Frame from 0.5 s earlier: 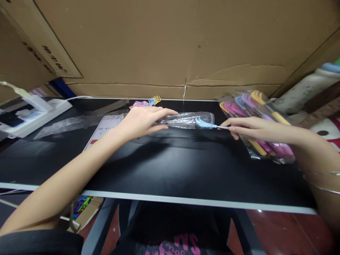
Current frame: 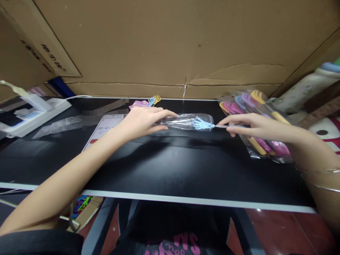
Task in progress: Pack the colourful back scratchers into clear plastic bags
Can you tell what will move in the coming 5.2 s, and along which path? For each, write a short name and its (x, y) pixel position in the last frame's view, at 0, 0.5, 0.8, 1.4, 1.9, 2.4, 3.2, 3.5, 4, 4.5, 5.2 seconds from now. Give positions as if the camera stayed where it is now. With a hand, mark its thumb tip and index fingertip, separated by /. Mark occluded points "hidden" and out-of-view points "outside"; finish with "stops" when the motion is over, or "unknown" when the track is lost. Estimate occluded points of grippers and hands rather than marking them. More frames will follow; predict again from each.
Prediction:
blue back scratcher: (224, 126) (210, 129) (206, 131) (203, 133) (200, 134) (198, 134) (191, 132) (188, 131) (198, 125) (192, 128) (190, 121)
clear plastic bag: (173, 122) (172, 125) (173, 127) (172, 131) (171, 131) (171, 131) (170, 131) (171, 130) (182, 122) (182, 126) (182, 122)
left hand: (167, 126)/(173, 116) (170, 129)/(176, 119) (172, 130)/(177, 120) (176, 135)/(181, 124) (176, 136)/(183, 125) (176, 138)/(185, 126) (174, 135)/(181, 127) (177, 139)/(185, 124) (166, 125)/(173, 110) (171, 129)/(177, 117) (163, 124)/(173, 115)
right hand: (226, 129)/(217, 128) (211, 132)/(205, 130) (208, 135)/(203, 133) (207, 136)/(204, 135) (203, 139)/(201, 134) (201, 139)/(203, 135) (204, 136)/(203, 135) (202, 137)/(204, 132) (212, 133)/(214, 127) (209, 137)/(207, 128) (215, 122)/(216, 113)

